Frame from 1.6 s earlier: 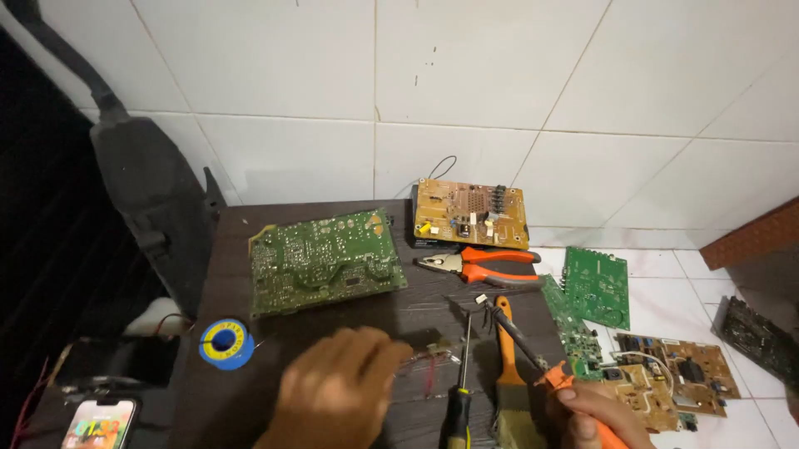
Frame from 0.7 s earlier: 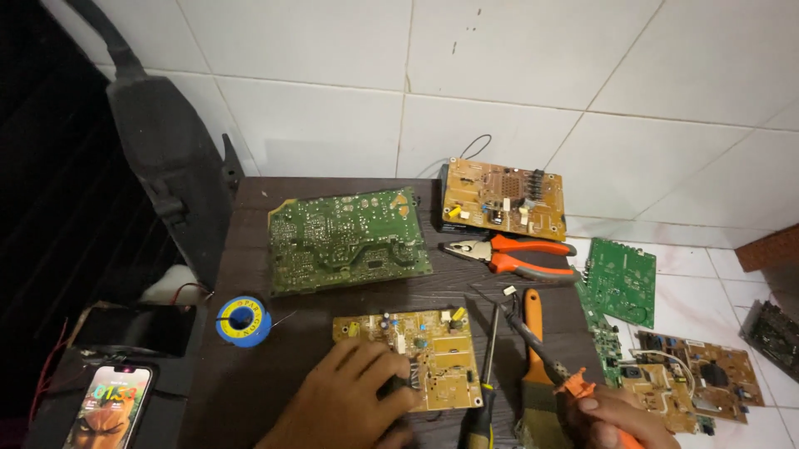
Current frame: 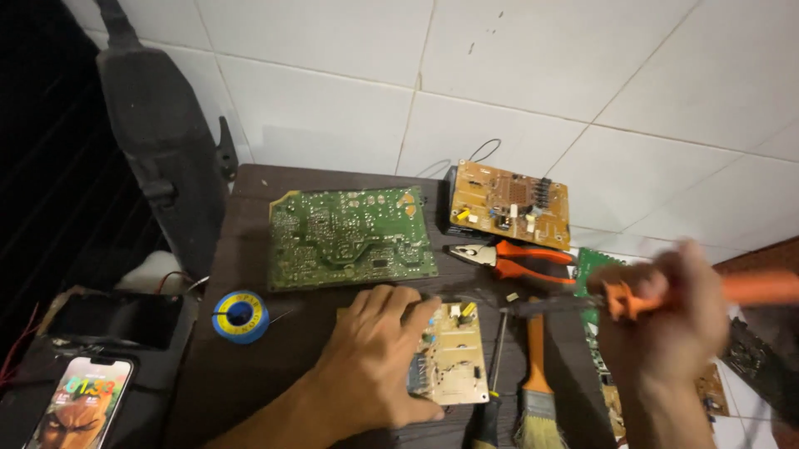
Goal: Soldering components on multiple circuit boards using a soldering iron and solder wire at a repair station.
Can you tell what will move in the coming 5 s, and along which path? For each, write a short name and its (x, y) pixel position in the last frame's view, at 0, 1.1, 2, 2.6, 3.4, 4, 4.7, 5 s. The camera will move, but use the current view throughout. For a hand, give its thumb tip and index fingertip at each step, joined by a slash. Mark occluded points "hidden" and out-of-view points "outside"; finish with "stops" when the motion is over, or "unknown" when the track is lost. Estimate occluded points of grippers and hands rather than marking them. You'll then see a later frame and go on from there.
orange soldering iron: (643, 299) (540, 315) (537, 314) (579, 293) (582, 275) stops
left hand: (435, 415)/(436, 308) (437, 405)/(437, 303) (434, 413)/(433, 299) (375, 298)/(386, 281) (387, 327)/(389, 307) (381, 336)/(390, 298) (383, 326)/(391, 301) (385, 326)/(391, 303)
right hand: (684, 243)/(672, 292) (557, 280)/(538, 323) (552, 282)/(536, 319) (618, 273)/(588, 288) (615, 283)/(593, 283) (622, 280)/(595, 280) (619, 278)/(591, 277) (617, 278)/(589, 279)

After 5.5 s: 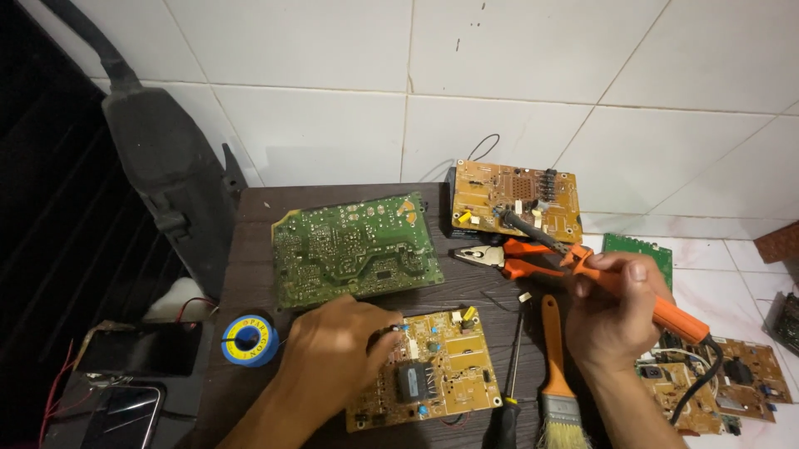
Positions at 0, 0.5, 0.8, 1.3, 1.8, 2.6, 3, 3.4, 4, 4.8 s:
small tan and green circuit board with wires: (419, 368) (415, 373) (424, 377) (420, 380) (422, 384) (426, 399) stops
large dark green circuit board: (355, 251) (355, 251) (355, 251) (355, 251) (355, 251) (355, 251) (355, 251) (355, 251) (355, 251) (369, 289)
left hand: (395, 337)/(394, 315) (429, 414)/(402, 312) (421, 365)/(404, 353) (401, 419)/(416, 380) outside/(420, 352) (425, 304)/(434, 318) (436, 303)/(442, 308) (448, 285)/(446, 306) (420, 316)/(435, 326) (370, 245)/(369, 249)

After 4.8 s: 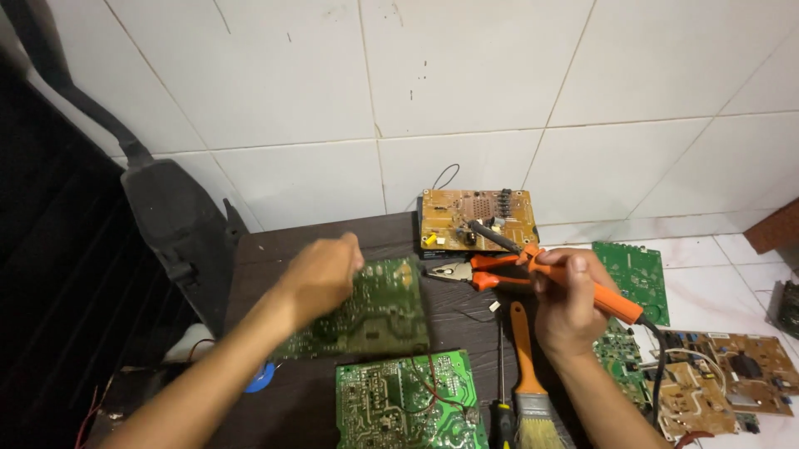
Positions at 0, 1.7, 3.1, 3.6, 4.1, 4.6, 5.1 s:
orange soldering iron: (546, 266) (546, 262) (554, 254) (539, 256) (530, 259) (529, 261) (507, 270)
small tan and green circuit board with wires: (409, 405) hidden (344, 278) stops
large dark green circuit board: (353, 312) (386, 376) (396, 373) (419, 410) (411, 413) stops
right hand: (576, 258)/(547, 260) (576, 255)/(546, 260) (586, 250)/(559, 253) (547, 248)/(539, 256) (541, 250)/(534, 258) (541, 251)/(532, 258) (524, 263)/(506, 268)

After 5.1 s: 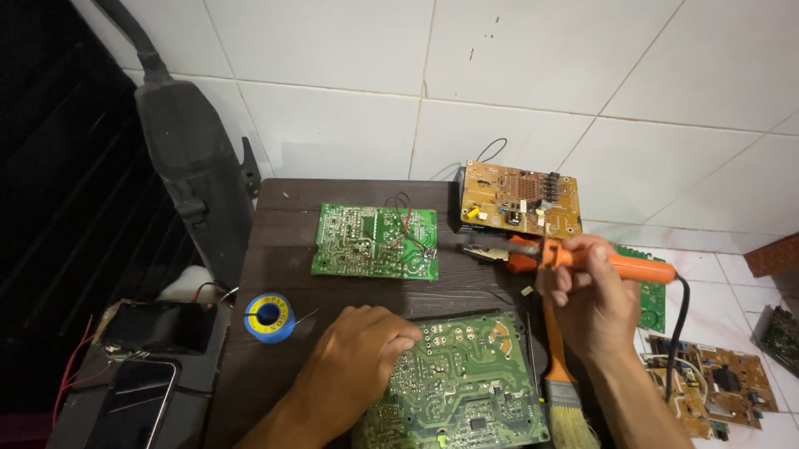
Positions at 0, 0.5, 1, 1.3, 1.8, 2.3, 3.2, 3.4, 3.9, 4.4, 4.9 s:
orange soldering iron: (568, 257) (537, 291) (549, 281) (549, 281) (545, 281) (531, 289) (518, 294) stops
blue and yellow solder spool: (270, 318) (270, 318) (270, 318) (270, 318) (376, 294) (419, 305) stops
left hand: (407, 339)/(413, 340) (409, 349)/(420, 355) (340, 338)/(358, 319) (294, 353)/(263, 283) (370, 312)/(392, 243) (415, 319)/(428, 289) stops
right hand: (590, 251)/(566, 254) (554, 263)/(539, 288) (569, 250)/(554, 274) (565, 250)/(555, 277) (564, 253)/(551, 278) (547, 262)/(530, 285) (532, 260)/(514, 289) stops

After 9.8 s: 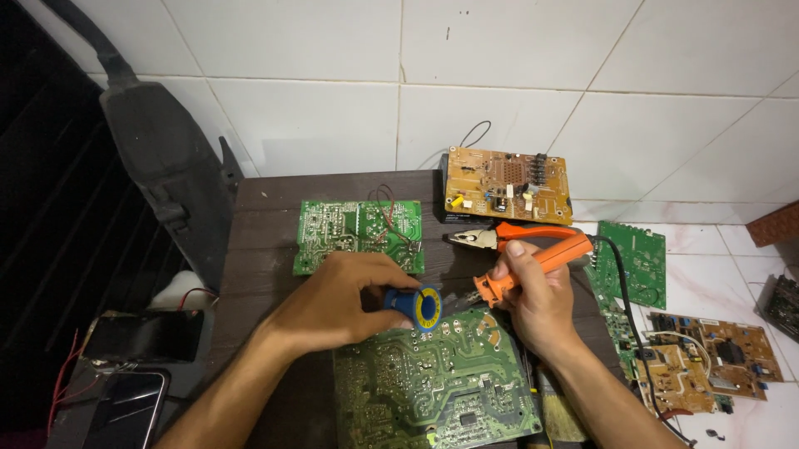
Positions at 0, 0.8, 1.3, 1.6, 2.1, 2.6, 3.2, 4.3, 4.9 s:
orange soldering iron: (502, 284) (503, 284) (504, 283) (506, 281) (519, 274) (573, 227) (523, 232) (494, 241) (495, 238)
blue and yellow solder spool: (415, 306) (416, 306) (416, 305) (410, 298) (399, 273) (378, 238) (413, 271) (428, 282) (427, 278)
left hand: (409, 324)/(422, 287) (411, 325)/(424, 287) (411, 323)/(422, 287) (406, 314)/(416, 281) (400, 298)/(404, 259) (386, 260)/(375, 197) (425, 283)/(404, 238) (427, 289)/(437, 246) (424, 290)/(440, 239)
right hand: (514, 244)/(496, 277) (516, 244)/(497, 275) (518, 243)/(499, 276) (520, 241)/(501, 274) (537, 239)/(515, 264) (584, 229)/(587, 208) (486, 275)/(519, 226) (461, 294)/(485, 244) (468, 291)/(486, 233)

